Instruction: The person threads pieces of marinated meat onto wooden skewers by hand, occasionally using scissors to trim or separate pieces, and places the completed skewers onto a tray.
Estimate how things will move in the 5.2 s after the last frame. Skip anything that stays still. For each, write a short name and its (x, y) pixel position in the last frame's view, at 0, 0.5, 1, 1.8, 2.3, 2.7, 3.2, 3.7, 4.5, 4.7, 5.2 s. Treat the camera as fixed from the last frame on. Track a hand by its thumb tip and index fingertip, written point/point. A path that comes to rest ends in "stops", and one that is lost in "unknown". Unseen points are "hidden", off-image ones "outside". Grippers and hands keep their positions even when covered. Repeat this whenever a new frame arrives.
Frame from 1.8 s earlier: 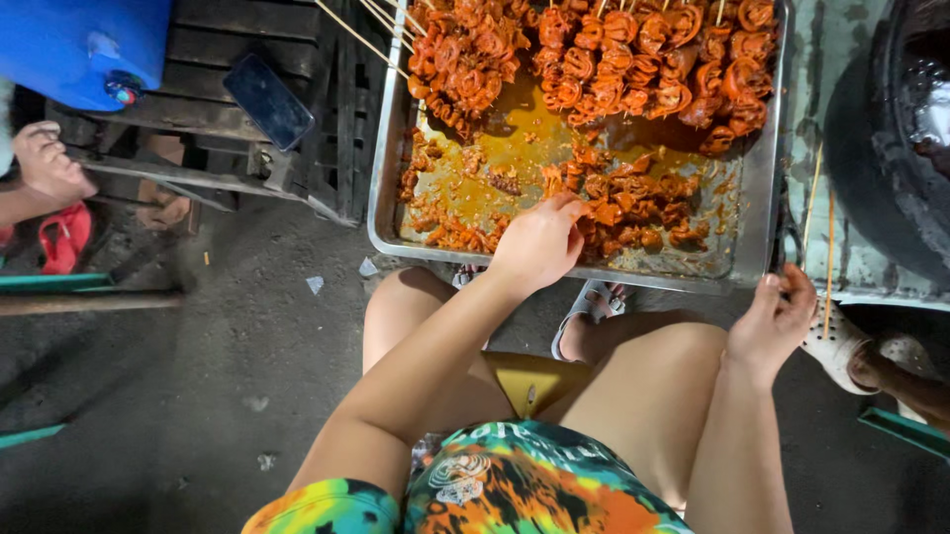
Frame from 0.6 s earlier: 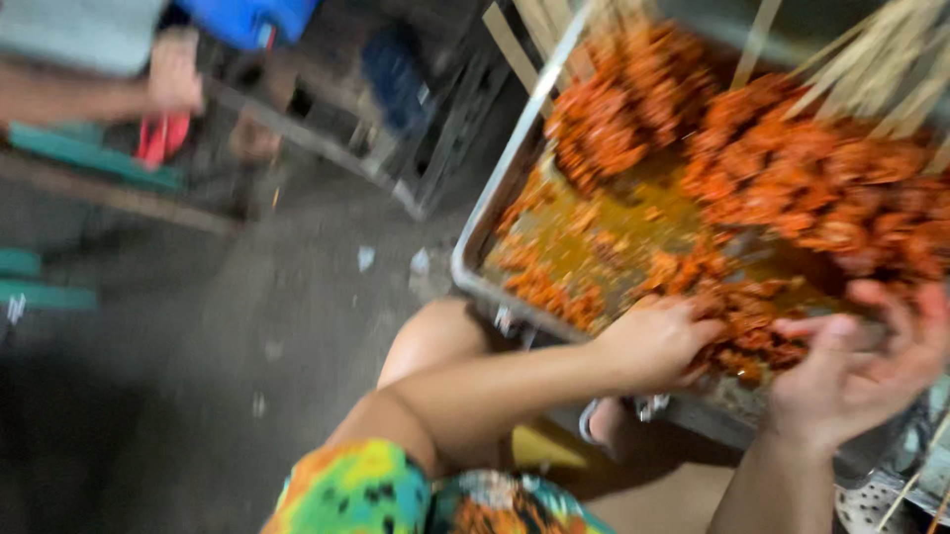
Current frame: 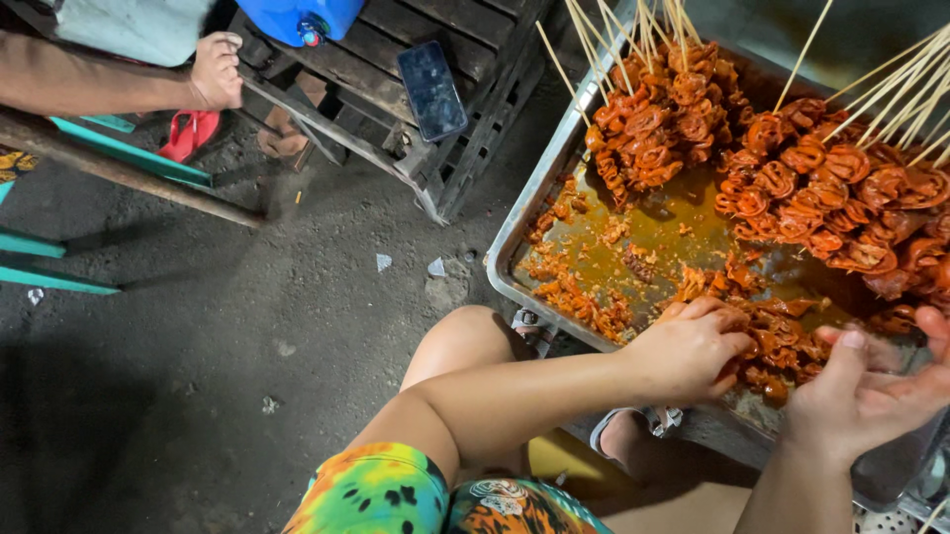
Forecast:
heap of loose marinated meat pieces: (757, 329) (757, 329) (757, 329) (757, 329) (757, 329) (757, 329) (757, 329) (757, 329) (821, 353) (797, 351) (830, 368)
left hand: (737, 377)/(747, 347) (745, 377)/(757, 345) (739, 373)/(745, 348) (716, 376)/(722, 360) (720, 363)/(729, 351) (720, 353)/(727, 344) (740, 359)/(763, 324) (725, 380)/(728, 348) (760, 330)/(812, 306) (739, 282)/(763, 264) (836, 393)/(862, 304)
right hand: (848, 348)/(928, 335) (855, 341)/(949, 328) (847, 350)/(940, 329) (683, 356)/(720, 325) (674, 359)/(707, 324) (674, 358)/(699, 327) (673, 361)/(693, 337) (670, 365)/(688, 334) outside outside outside

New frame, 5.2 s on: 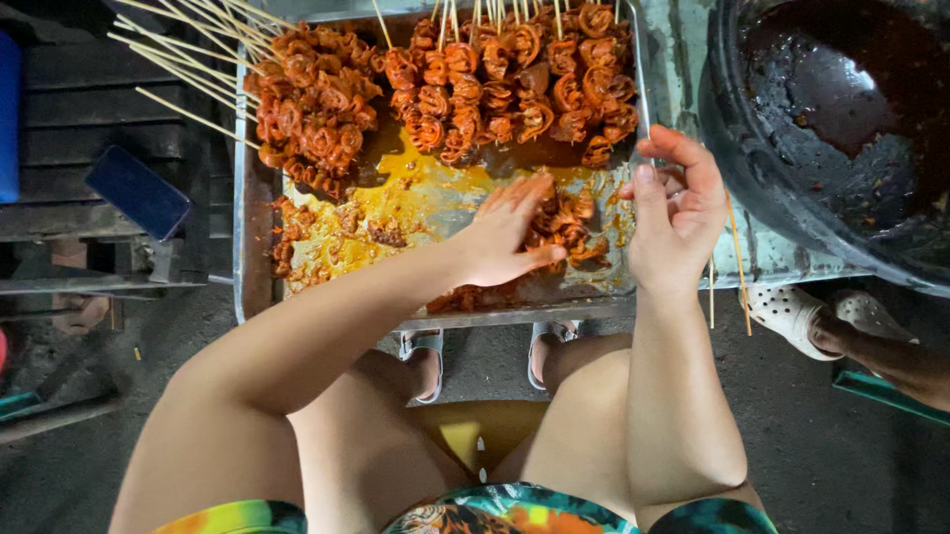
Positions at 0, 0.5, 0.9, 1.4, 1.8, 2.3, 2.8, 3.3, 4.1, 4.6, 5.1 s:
pale wooden skewer: (711, 289) (711, 289) (711, 289) (711, 289) (711, 289) (711, 289) (711, 289) (711, 289) (711, 289) (711, 289) (651, 190)
heap of loose marinated meat pieces: (557, 230) (516, 231) (529, 257) (503, 264) (504, 263) (544, 269) (529, 276) (507, 269) (485, 236) stops
left hand: (562, 249)/(544, 168) (582, 264)/(601, 252) (504, 277)/(527, 258) (431, 297)/(465, 251) (475, 286)/(485, 248) (545, 291)/(556, 221) (551, 234)/(558, 192) (459, 265)/(477, 242) (493, 270)/(493, 220) (498, 272)/(498, 233) (501, 273)/(500, 235)
right hand: (642, 168)/(659, 132) (633, 168)/(647, 135) (611, 173)/(622, 143) (595, 179)/(598, 150) (591, 179)/(596, 149) (590, 180)/(595, 149) (607, 171)/(617, 138) (605, 171)/(614, 140) (513, 224)/(502, 229) (716, 222)/(721, 207) (723, 220)/(727, 218)

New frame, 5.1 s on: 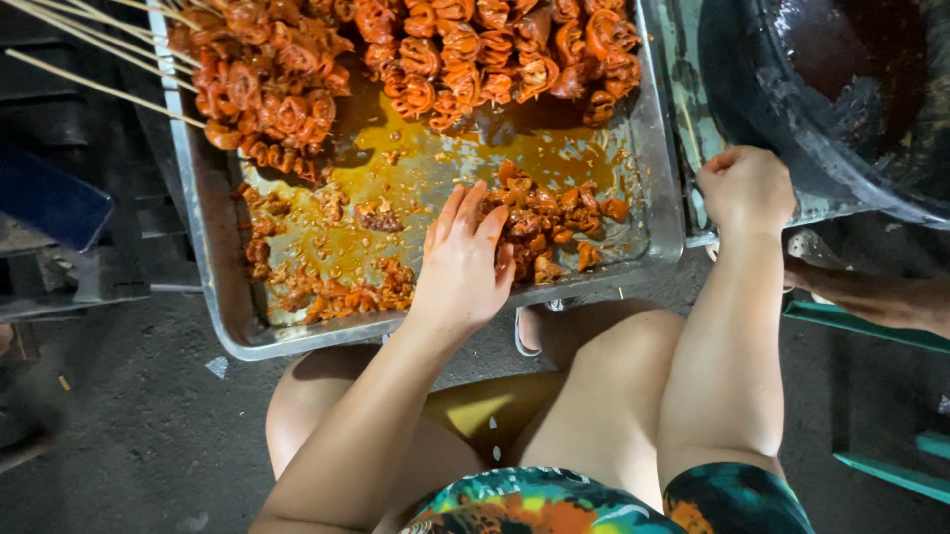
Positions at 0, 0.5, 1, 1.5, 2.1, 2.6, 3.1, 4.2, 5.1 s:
pale wooden skewer: (696, 154) (715, 149) (522, 188) (512, 219) (716, 145) hidden hidden (727, 193) (727, 193)
orange-stained wooden skewer: (727, 209) (727, 209) (727, 209) (727, 209) (727, 176) (726, 150) (718, 160) (473, 214) (464, 212)
left hand: (506, 249)/(500, 208) (502, 248)/(496, 209) (495, 228)/(486, 198) (473, 213)/(468, 203) (504, 239)/(504, 208) (508, 238)/(507, 208) (506, 238)/(506, 207) (438, 187)/(426, 180) (406, 185)/(391, 173)
right hand: (708, 172)/(711, 170) (710, 166)/(724, 165) (550, 222)/(529, 201) (539, 236)/(528, 221) (738, 169)/(752, 146) (737, 175)/(747, 164) (719, 186)/(718, 164) (532, 249)/(506, 234) (539, 257)/(512, 225)

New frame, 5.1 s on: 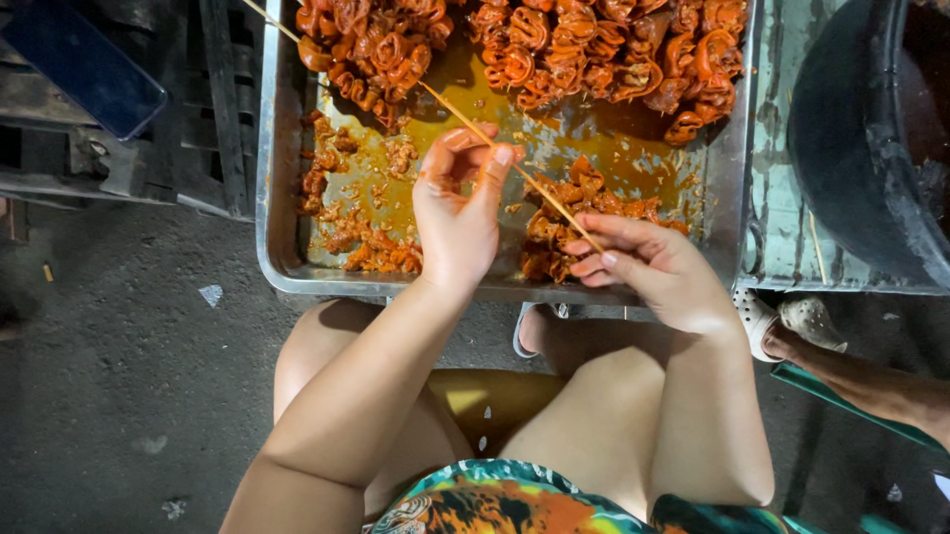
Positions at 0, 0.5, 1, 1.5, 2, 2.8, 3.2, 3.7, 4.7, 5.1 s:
orange-stained wooden skewer: (546, 196) (552, 197) (554, 196) (584, 205) (657, 186) (587, 213) (585, 215) (580, 220) (577, 217) (573, 221)
coiled piece of marinated meat: hidden hidden hidden hidden (533, 200) (471, 141) (473, 139) (489, 158) (499, 150) (513, 168)
left hand: (504, 152)/(491, 134) (523, 164)/(501, 156) (547, 189)/(526, 169) (562, 195)/(569, 170) (515, 220)/(527, 204) (449, 129)/(445, 110) (463, 141)/(456, 107) (483, 149)/(462, 132) (478, 137)/(478, 117) (496, 162)/(498, 149)
right hand: (603, 260)/(581, 222) (602, 249)/(583, 225) (594, 242)/(571, 230) (607, 239)/(589, 219) (662, 230)/(652, 202) (620, 245)/(608, 221) (620, 246)/(608, 221) (612, 246)/(600, 220) (604, 244)/(595, 217) (596, 245)/(587, 220)

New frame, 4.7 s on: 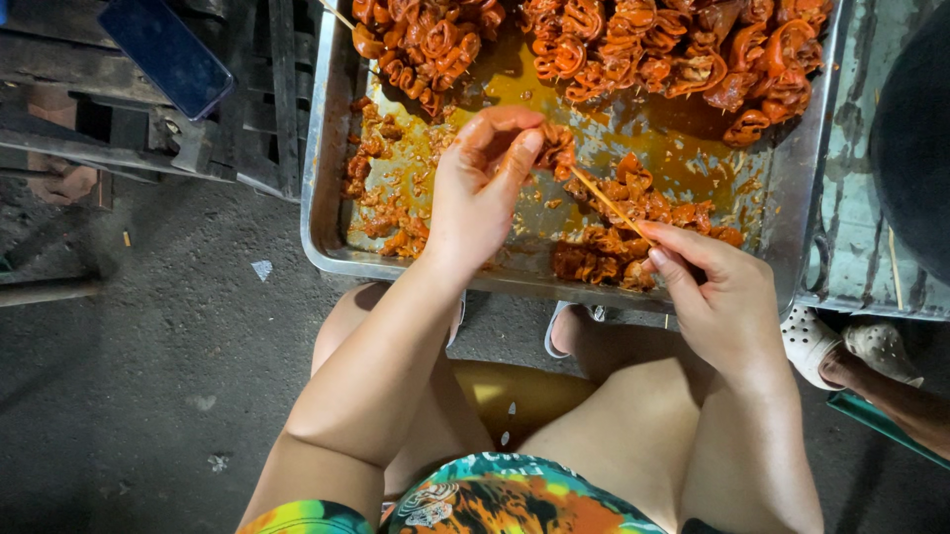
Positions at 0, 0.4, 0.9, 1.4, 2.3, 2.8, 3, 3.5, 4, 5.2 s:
orange-stained wooden skewer: (631, 223) (625, 226) (634, 211) (697, 184) (685, 162) (712, 146) (747, 138) (763, 189) (732, 199) (730, 196)
coiled piece of marinated meat: (555, 151) (568, 170) (615, 187) (682, 157) (676, 139) (707, 109) (749, 100) (766, 153) (724, 166) (724, 161)
left hand: (536, 137)/(538, 117) (552, 163)/(554, 150) (588, 185)/(589, 154) (587, 226)/(604, 198) (550, 239)/(550, 213) (562, 236)/(555, 216) (566, 237)/(555, 222) (598, 198)/(624, 187) (602, 164)/(621, 157) (608, 168)/(608, 152)
right hand: (658, 253)/(651, 225) (649, 254)/(641, 227) (654, 238)/(648, 211) (711, 226)/(716, 196) (698, 204)/(694, 181) (707, 188)/(703, 173) (735, 189)/(732, 175) (756, 229)/(753, 214) (740, 236)/(734, 219) (735, 232)/(732, 215)

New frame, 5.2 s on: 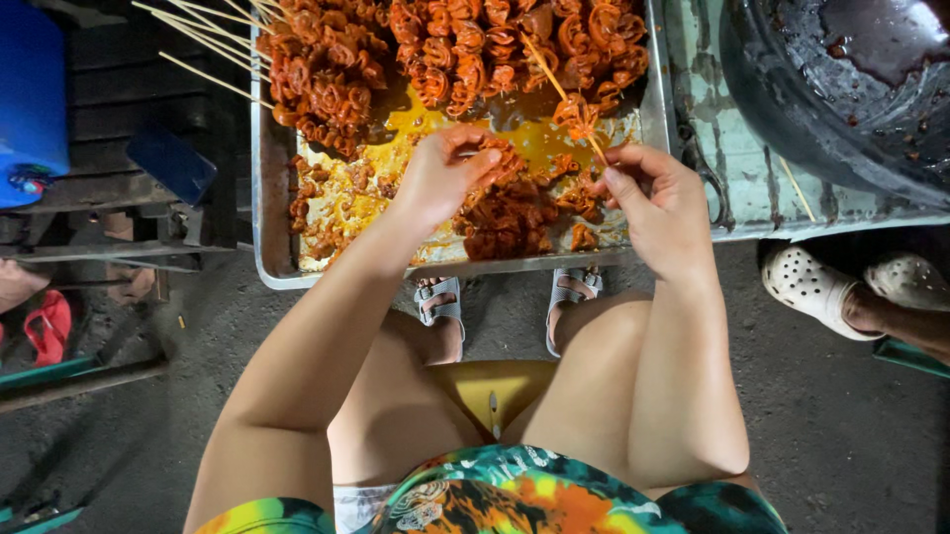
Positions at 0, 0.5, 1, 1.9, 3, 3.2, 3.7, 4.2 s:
orange-stained wooden skewer: (594, 142) (587, 145) (583, 154) (594, 153) (588, 157) (584, 154) (583, 159) (577, 159)
coiled piece of marinated meat: (576, 116) (570, 122) (564, 132) (576, 125) (568, 132) (564, 131) (563, 132) (555, 134)
left hand: (497, 152)/(498, 139) (485, 191)/(491, 166) (479, 216)/(481, 199) (533, 219)/(542, 198) (490, 194)/(500, 174) (495, 157)/(490, 139) (477, 220)/(477, 198) (465, 219)/(453, 206)
right hand: (608, 172)/(604, 158) (604, 174)/(601, 160) (600, 181)/(598, 167) (608, 178)/(606, 165) (602, 181)/(600, 169) (601, 182)/(599, 170) (598, 180)/(595, 168) (592, 183)/(589, 169)

